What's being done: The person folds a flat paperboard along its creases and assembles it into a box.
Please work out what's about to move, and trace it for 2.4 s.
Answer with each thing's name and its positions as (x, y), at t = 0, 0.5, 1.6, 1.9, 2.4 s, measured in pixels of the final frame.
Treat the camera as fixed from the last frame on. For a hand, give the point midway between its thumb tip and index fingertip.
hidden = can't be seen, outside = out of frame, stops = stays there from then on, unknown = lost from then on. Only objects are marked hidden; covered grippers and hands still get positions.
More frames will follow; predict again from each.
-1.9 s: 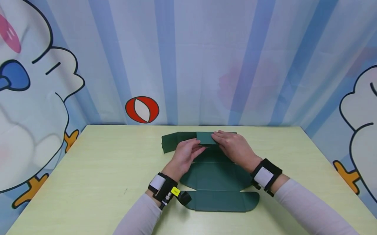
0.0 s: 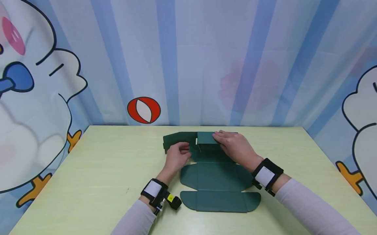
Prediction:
left hand: (190, 146) (196, 145) (203, 154) (203, 153) (198, 151)

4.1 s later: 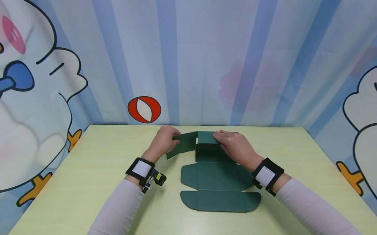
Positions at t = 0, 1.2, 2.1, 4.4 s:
left hand: (182, 137) (194, 145) (200, 147) (200, 140)

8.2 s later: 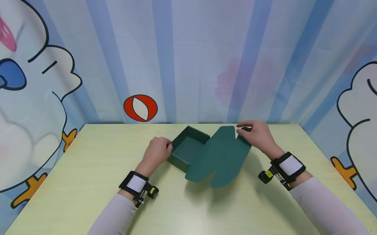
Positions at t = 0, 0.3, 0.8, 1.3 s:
green paperboard box: (207, 156) (209, 159) (207, 159) (209, 166)
left hand: (172, 144) (179, 140) (185, 135) (186, 147)
right hand: (233, 128) (233, 125) (228, 120) (221, 117)

